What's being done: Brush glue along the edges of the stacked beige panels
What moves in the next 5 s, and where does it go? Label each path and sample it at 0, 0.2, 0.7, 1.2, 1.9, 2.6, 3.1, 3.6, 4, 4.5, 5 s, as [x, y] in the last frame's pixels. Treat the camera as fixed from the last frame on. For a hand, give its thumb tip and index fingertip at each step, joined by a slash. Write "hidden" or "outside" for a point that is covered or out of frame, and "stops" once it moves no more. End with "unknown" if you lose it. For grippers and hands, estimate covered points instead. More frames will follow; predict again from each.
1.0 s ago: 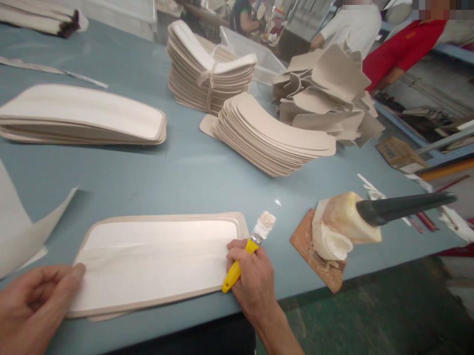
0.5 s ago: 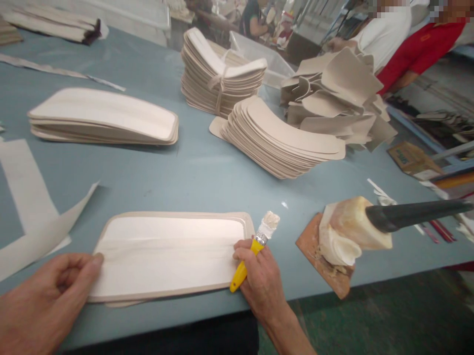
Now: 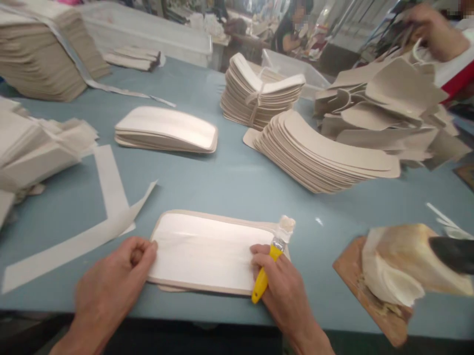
yellow-handled glue brush: [273, 257] [274, 258] [275, 258] [273, 257] [275, 259] [273, 282] [264, 273] [297, 283] [311, 299] stops
white lining sheet: [207, 252] [213, 255] [211, 256] [217, 255] stops
left hand: [149, 245]/[146, 257] [148, 246]/[146, 262] [139, 251]/[141, 254] [191, 285]/[180, 236] [188, 286]/[177, 234] [183, 286]/[187, 238] [178, 282]/[194, 249] [179, 280]/[188, 246] [175, 279]/[192, 251] [238, 307]/[243, 251] [290, 325]/[276, 260]
right hand: [262, 262]/[252, 266] [259, 265]/[251, 267] [258, 266]/[253, 269] [259, 264]/[253, 268] [261, 262]/[255, 268] [262, 286]/[251, 291] [256, 279]/[245, 286] [286, 286]/[276, 291] [288, 294]/[287, 301] [290, 294]/[290, 301] [292, 294]/[292, 301]

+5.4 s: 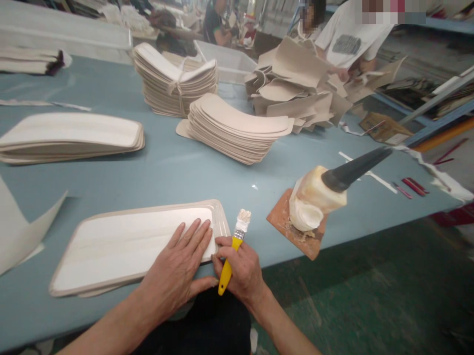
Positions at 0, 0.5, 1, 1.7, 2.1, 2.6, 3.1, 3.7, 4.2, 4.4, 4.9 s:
left hand: [222, 280]/[214, 232] [220, 288]/[215, 232] [107, 291]/[82, 256] [91, 283]/[75, 252] [97, 284]/[75, 248] unknown
right hand: [218, 254]/[215, 259] [217, 257]/[215, 261] [214, 264]/[219, 260] [213, 262]/[222, 262] [212, 259]/[215, 261] [216, 253]/[215, 259] [219, 253]/[215, 258] [220, 252]/[216, 256] [221, 251]/[216, 258] [221, 252]/[216, 258] [214, 259]/[216, 261]

